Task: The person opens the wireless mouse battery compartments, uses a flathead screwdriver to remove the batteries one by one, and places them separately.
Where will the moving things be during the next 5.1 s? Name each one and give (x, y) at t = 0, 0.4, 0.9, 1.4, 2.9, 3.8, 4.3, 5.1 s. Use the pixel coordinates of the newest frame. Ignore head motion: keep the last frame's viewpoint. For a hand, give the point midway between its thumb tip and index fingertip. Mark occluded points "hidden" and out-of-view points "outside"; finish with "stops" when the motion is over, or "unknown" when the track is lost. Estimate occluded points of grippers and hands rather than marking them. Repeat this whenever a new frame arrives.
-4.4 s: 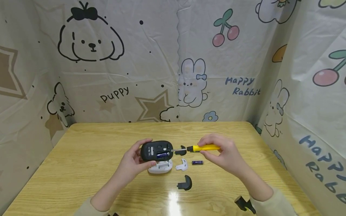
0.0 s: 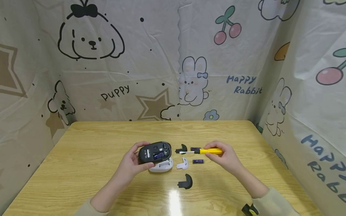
yellow-handled flathead screwdriver: (201, 151) (205, 157) (212, 154) (216, 146) (210, 144) stops
dark blue AA battery: (159, 155) (158, 156) (156, 157) (157, 157) (161, 158) (161, 158) (162, 157) (166, 158)
right hand: (204, 150) (208, 155) (214, 153) (217, 145) (211, 143) (211, 142) (209, 134) (200, 135)

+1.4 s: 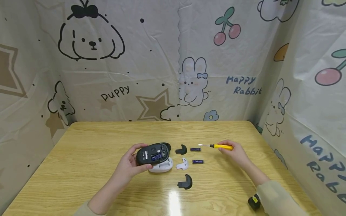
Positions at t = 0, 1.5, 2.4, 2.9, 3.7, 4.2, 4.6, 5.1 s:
dark gray wireless mouse: (152, 154) (157, 154) (157, 154) (157, 154) (160, 155) (165, 155) stops
dark blue AA battery: (157, 157) (161, 158) (161, 158) (162, 157) (166, 158) (171, 158) (172, 159) (173, 160)
left hand: (150, 154) (154, 154) (154, 154) (155, 153) (158, 153) (162, 154) (164, 154) (165, 155)
right hand: (217, 145) (211, 143) (211, 142) (209, 134) (200, 135) (183, 151) (178, 157) (179, 158)

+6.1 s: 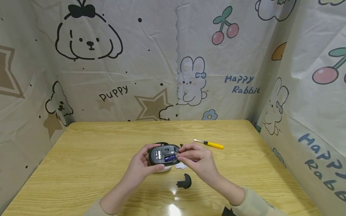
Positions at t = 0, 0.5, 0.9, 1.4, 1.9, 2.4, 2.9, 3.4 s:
dark gray wireless mouse: (165, 155) (165, 155) (166, 156) (162, 161) (160, 171) (161, 180) (160, 182) (160, 183)
dark blue AA battery: (171, 158) (171, 158) (172, 159) (186, 158) (197, 165) (200, 174) (200, 177) (199, 178)
left hand: (163, 153) (162, 153) (162, 154) (159, 161) (158, 170) (159, 179) (159, 181) (158, 183)
right hand: (179, 157) (178, 155) (178, 158) (192, 157) (202, 163) (203, 171) (204, 174) (204, 176)

